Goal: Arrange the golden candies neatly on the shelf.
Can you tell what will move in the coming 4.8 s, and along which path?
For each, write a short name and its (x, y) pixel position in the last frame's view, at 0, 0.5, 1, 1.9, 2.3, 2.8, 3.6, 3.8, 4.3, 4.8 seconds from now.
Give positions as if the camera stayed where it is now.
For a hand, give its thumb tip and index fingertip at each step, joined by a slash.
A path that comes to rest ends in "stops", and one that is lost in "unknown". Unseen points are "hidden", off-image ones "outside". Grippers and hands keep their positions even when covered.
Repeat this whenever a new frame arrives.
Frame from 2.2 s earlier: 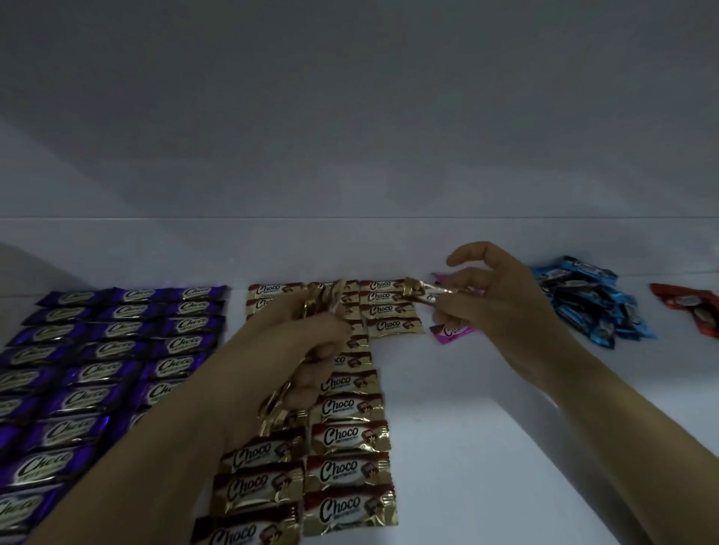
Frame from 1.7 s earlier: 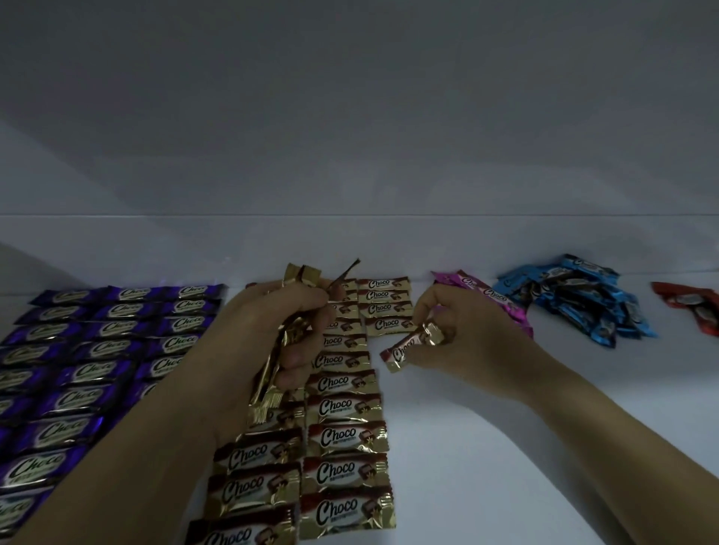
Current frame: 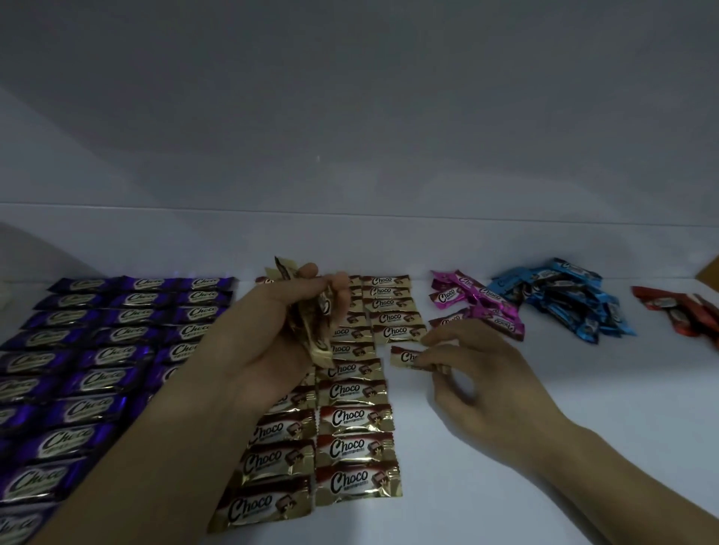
gold Choco candy: hidden hidden (348, 313) (450, 375) (430, 378) (411, 371) stops
gold Choco candy: hidden hidden hidden hidden (336, 251) (346, 257) (433, 348) (481, 382) (442, 422) (417, 398)
gold Choco candy: hidden hidden hidden hidden hidden hidden (346, 270) (356, 270) (362, 278) (361, 256)
bunch of gold candies: hidden hidden (299, 318) (314, 312) (313, 322) (314, 312) (314, 349) (316, 358) (315, 357) (309, 357)

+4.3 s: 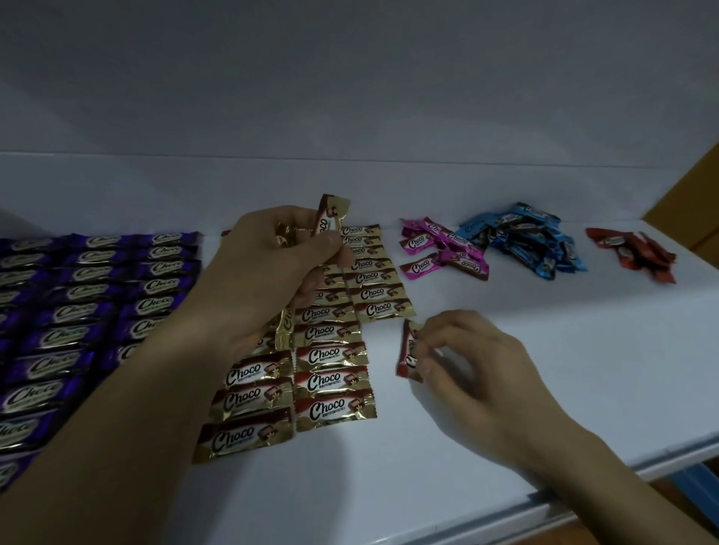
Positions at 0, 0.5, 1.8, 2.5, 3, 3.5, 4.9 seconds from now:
gold Choco candy: (412, 351) (389, 333) (390, 326) stops
gold Choco candy: (330, 218) (327, 195) (409, 359) (395, 349) stops
gold Choco candy: hidden hidden (334, 252) (344, 254) (386, 259) (420, 380) (401, 371)
gold Choco candy: hidden hidden hidden (286, 285) (301, 284) (317, 282) (435, 301)
bunch of gold candies: (288, 298) (281, 296) (277, 260) (286, 268) hidden hidden hidden
left hand: (330, 235)/(338, 237) (329, 215)/(331, 237) (299, 259)/(307, 209) (319, 225)/(308, 211) (320, 242)/(320, 216) (315, 245)/(318, 205) (307, 234)/(337, 238)
right hand: (425, 360)/(416, 361) (415, 370)/(388, 338) (421, 347)/(417, 342) (408, 357)/(393, 334) (394, 289)/(384, 270) (419, 394)/(415, 369) (437, 299)/(420, 261)

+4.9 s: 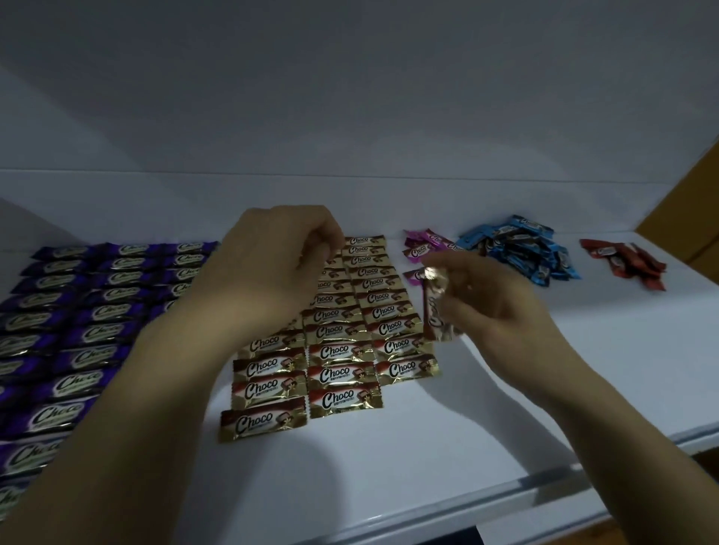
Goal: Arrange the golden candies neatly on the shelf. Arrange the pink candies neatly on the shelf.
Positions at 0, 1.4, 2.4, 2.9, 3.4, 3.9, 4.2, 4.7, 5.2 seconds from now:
gold Choco candy: (436, 303) (409, 393) (409, 385) stops
bunch of pink candies: (429, 248) (429, 248) (429, 248) (429, 248) (429, 248) (429, 248) (429, 248) (429, 248) (421, 264)
left hand: (322, 241)/(348, 245) (351, 396)/(328, 335) (340, 394)/(319, 347) (331, 402)/(316, 354) (348, 289)/(326, 253) (365, 280)/(335, 253) (335, 267)/(326, 238) (329, 270)/(319, 240) (355, 275)/(341, 240)
right hand: (437, 300)/(422, 266) (430, 430)/(415, 405) (442, 310)/(426, 290) (447, 311)/(425, 293) (464, 262)/(450, 243) (409, 223)/(396, 201) (400, 230)/(393, 213) (399, 236)/(385, 217) (415, 268)/(408, 255)

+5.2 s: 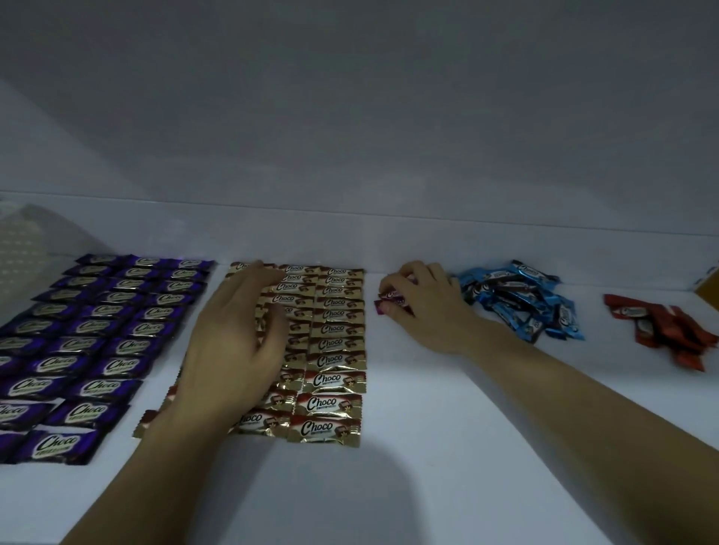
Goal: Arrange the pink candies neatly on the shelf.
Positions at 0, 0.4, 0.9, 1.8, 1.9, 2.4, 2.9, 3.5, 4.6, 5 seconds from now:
bunch of pink candies: (404, 301) (419, 307) (501, 279) (352, 254) (341, 261) (322, 280) (323, 279) (325, 281) (333, 295) (341, 302)
pink Choco candy: hidden hidden (445, 314) (445, 314) (438, 315) (402, 297) (398, 292) (392, 289) (404, 276) (404, 276)
left hand: (278, 304)/(279, 271) (336, 313)/(354, 300) (463, 278)/(502, 287) (345, 206)/(381, 238) (344, 225)/(371, 250) (338, 253)/(367, 253) (335, 252)/(353, 264) (337, 252)/(349, 252) (350, 262)/(358, 263) (358, 271)/(370, 271)
right hand: (383, 305)/(384, 291) (414, 303)/(415, 296) (491, 249)/(488, 250) (430, 305)/(423, 292) (415, 315)/(413, 310) (412, 307)/(401, 302) (398, 294)/(400, 288) (403, 300)/(396, 296) (439, 273)/(432, 268) (458, 280)/(451, 273)

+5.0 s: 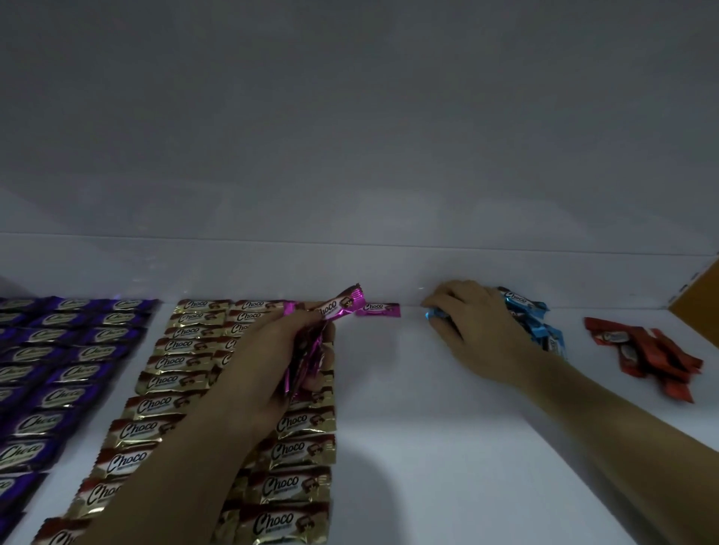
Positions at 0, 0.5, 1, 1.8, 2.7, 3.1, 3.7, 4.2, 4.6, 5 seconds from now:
bunch of pink candies: (306, 346) (291, 350) (300, 347) (304, 345) (296, 340) (303, 349) (297, 340) (333, 370) (344, 388) (312, 335)
pink Choco candy: (338, 305) (391, 327) (375, 329) (380, 320) stops
pink Choco candy: hidden hidden hidden (312, 307) (374, 343) (378, 335) (381, 336) stops
pink Choco candy: hidden hidden hidden hidden hidden hidden (363, 329) (405, 335) (419, 347) (408, 333)
pink Choco candy: hidden hidden hidden hidden hidden (318, 363) (338, 416) (338, 416) (354, 399) (313, 320)
left hand: (322, 313)/(337, 311) (312, 304)/(341, 312) (317, 317)/(349, 314) (328, 311)/(334, 314) (319, 316)/(330, 287) (313, 339)/(319, 305) (336, 327)/(318, 312) (364, 373)/(350, 370) (368, 395)/(336, 402) (365, 336)/(364, 344)
right hand: (436, 312)/(427, 303) (393, 319)/(392, 318) (385, 343)/(369, 329) (381, 325)/(370, 305) (391, 351)/(378, 345) (397, 351)/(377, 339) (366, 340)/(367, 318) (407, 334)/(404, 329) (414, 349)/(418, 342) (413, 344)/(403, 329)

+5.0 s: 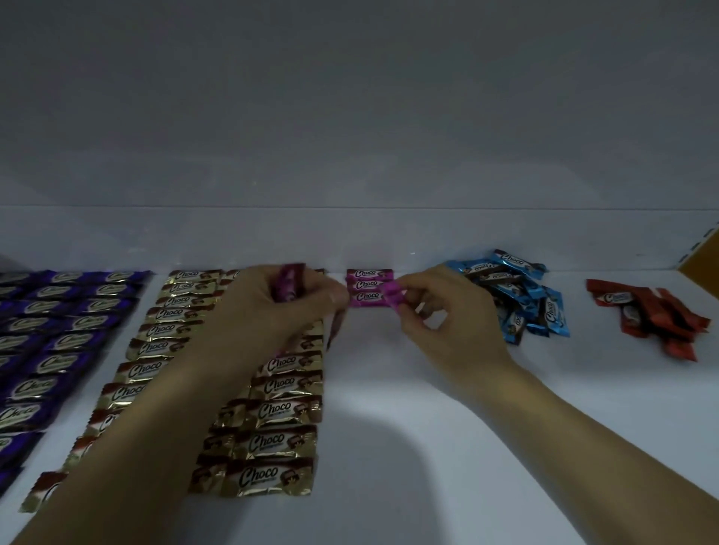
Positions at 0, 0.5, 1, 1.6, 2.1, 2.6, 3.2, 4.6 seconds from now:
bunch of pink candies: (289, 294) (284, 307) (281, 305) (301, 325) (288, 314) (279, 313) (320, 307) (286, 314)
pink Choco candy: (393, 294) (371, 323) (366, 314) stops
pink Choco candy: (291, 281) (307, 265) (319, 284) (385, 324) (375, 344) (369, 330) hidden (372, 329)
pink Choco candy: hidden hidden hidden hidden (311, 275) (324, 277) (386, 311) (370, 348)
left hand: (344, 295)/(344, 303) (301, 249)/(326, 261) (314, 274)/(317, 275) (330, 283)/(345, 281) (317, 275)/(319, 274) (308, 265)/(313, 272) (360, 306)/(362, 317) (314, 277)/(314, 271)
right hand: (401, 307)/(390, 292) (375, 335)/(369, 324) (374, 336)/(361, 312) (394, 322)/(393, 317) (382, 359)/(373, 347) (380, 357)/(369, 330) (377, 323)/(386, 292) (393, 380)/(369, 348)

